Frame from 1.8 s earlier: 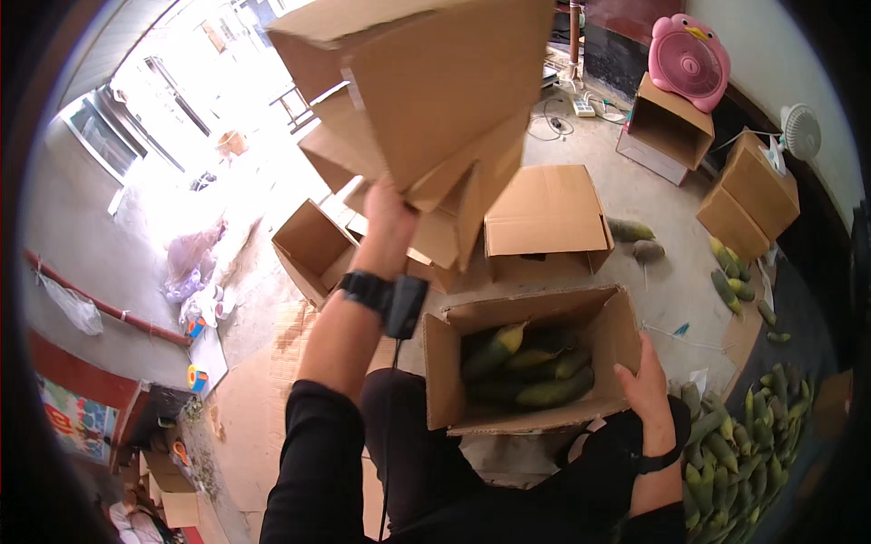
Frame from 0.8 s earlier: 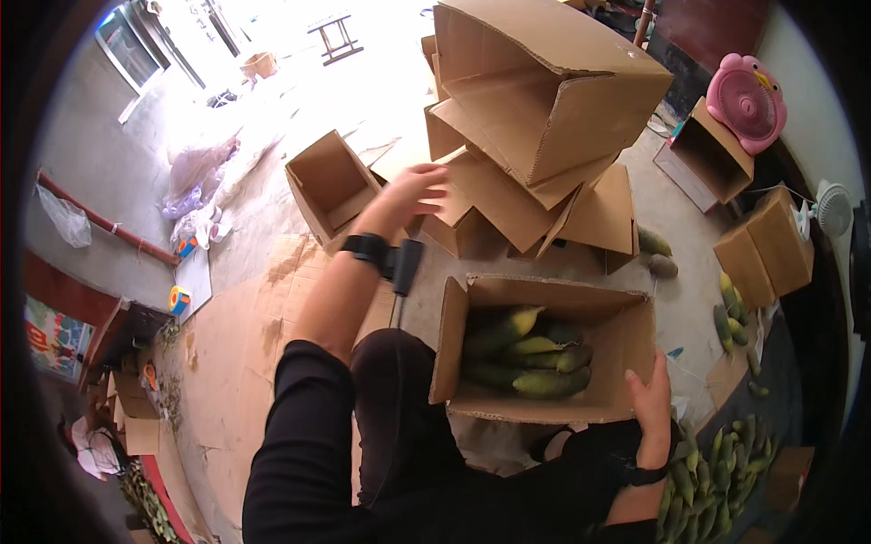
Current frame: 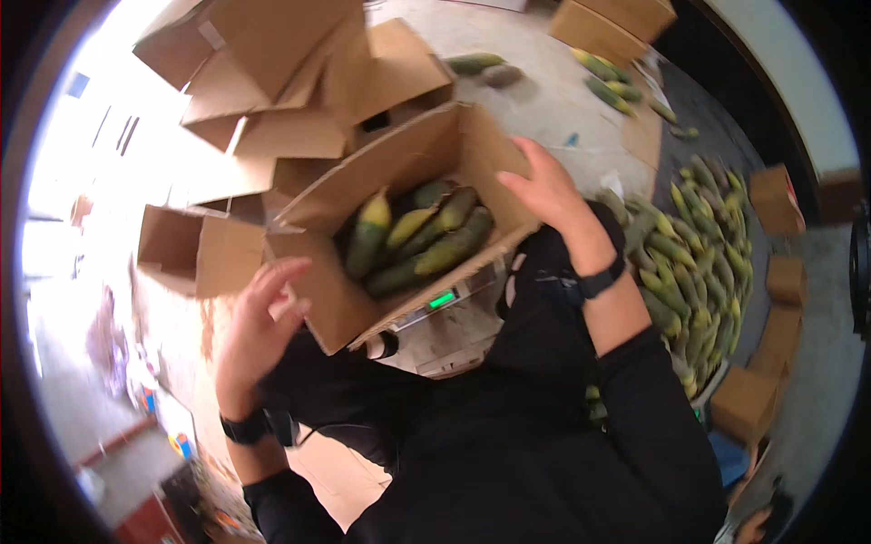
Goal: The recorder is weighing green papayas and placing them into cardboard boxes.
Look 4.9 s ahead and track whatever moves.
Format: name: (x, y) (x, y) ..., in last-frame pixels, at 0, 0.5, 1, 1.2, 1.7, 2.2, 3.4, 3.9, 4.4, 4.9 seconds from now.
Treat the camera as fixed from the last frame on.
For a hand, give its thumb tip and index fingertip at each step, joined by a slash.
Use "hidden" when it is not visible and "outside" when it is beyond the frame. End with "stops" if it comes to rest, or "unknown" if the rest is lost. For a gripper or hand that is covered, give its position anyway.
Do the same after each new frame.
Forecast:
green-yellow papaya with a long thin tail: hidden (608, 328) (608, 328) (608, 328) (596, 329) hidden (426, 228) (422, 258) stops
left hand: (301, 310)/(305, 268) (262, 391)/(246, 337) (396, 310)/(394, 286) (390, 304)/(389, 287) (375, 297)/(377, 287) (389, 293)/(386, 287) (407, 289)/(386, 234) (362, 288)/(357, 254) (368, 283)/(368, 267) (379, 283)/(377, 268)
right hand: (501, 175)/(513, 140) (510, 149)/(519, 130) (623, 215)/(625, 208) (606, 294)/(606, 293) (591, 338)/(601, 335) (575, 345)/(581, 337) (436, 261)/(438, 220) (633, 249)/(635, 239) (592, 369)/(594, 358) (613, 382)/(616, 369)

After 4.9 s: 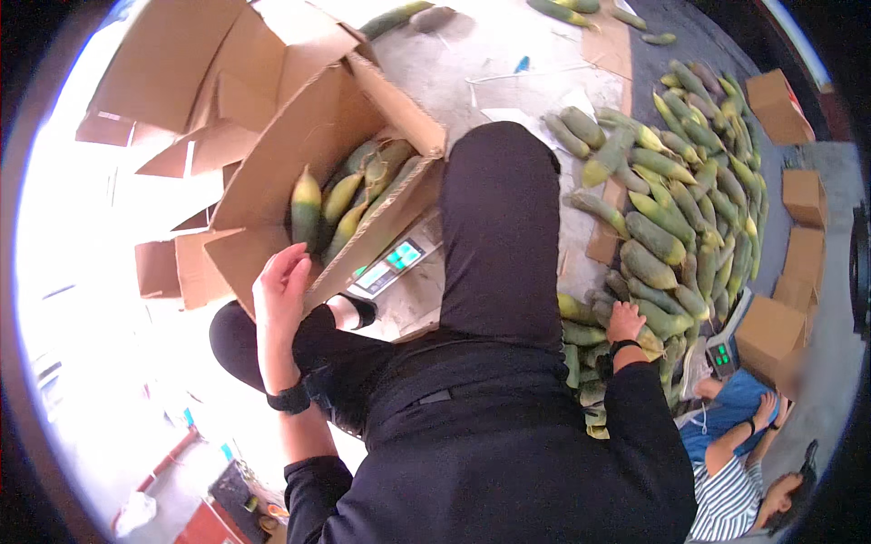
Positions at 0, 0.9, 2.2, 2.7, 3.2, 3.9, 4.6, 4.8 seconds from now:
long green papaya with a yellow pointed tip: (634, 335) (465, 40) (351, 159) stops
thick dark green papaya: (647, 353) (647, 353) (647, 353) (629, 349) (622, 330) (642, 181) (233, 237) (275, 208)
left hand: (302, 262)/(300, 247) (284, 244)/(255, 200) (295, 266)/(293, 240) (290, 262)/(291, 246) (298, 262)/(297, 245) (279, 255)/(277, 236) (289, 251)/(282, 200) (299, 233)/(284, 203)
right hand: (616, 322)/(618, 307) (496, 36)/(498, 1) (601, 282)/(603, 280) (594, 350)/(593, 340) (608, 347)/(608, 332) (671, 176)/(702, 162) (279, 203)/(269, 139) (357, 109)/(354, 71)

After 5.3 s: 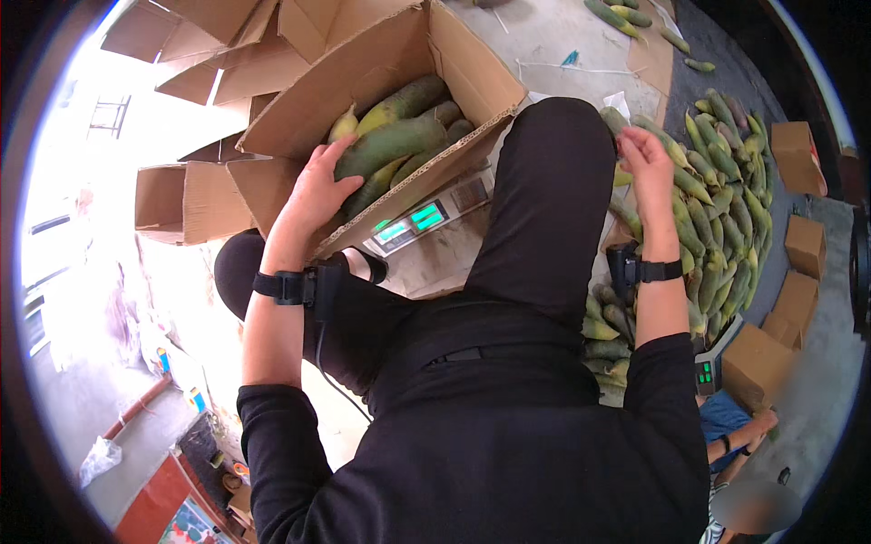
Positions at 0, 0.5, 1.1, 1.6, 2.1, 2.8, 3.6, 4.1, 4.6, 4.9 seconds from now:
thick dark green papaya: (388, 146) (390, 158) (390, 158) (390, 158) (390, 158) (390, 158) (390, 158) (401, 155) (406, 166) (411, 161)
green papaya with a scarred yellow end: (592, 321) (592, 321) (592, 321) (591, 320) (598, 316) (608, 282) (489, 39) (442, 71) (427, 83) (400, 84)
left hand: (356, 181)/(349, 136) (291, 178)/(294, 153) (284, 173)/(286, 158) (287, 175)/(289, 162) (298, 171)/(302, 158) (304, 176)/(306, 161) (335, 192)/(334, 174) (362, 193)/(363, 163) (366, 206)/(380, 182) (385, 188)/(382, 165)
right hand: (626, 139)/(623, 131) (618, 250)/(621, 245) (602, 332)/(605, 330) (607, 324)/(607, 330) (611, 315)/(610, 319) (607, 276)/(624, 263) (490, 27)/outside (451, 75)/(435, 17) (421, 89)/(393, 44) (398, 97)/(368, 60)

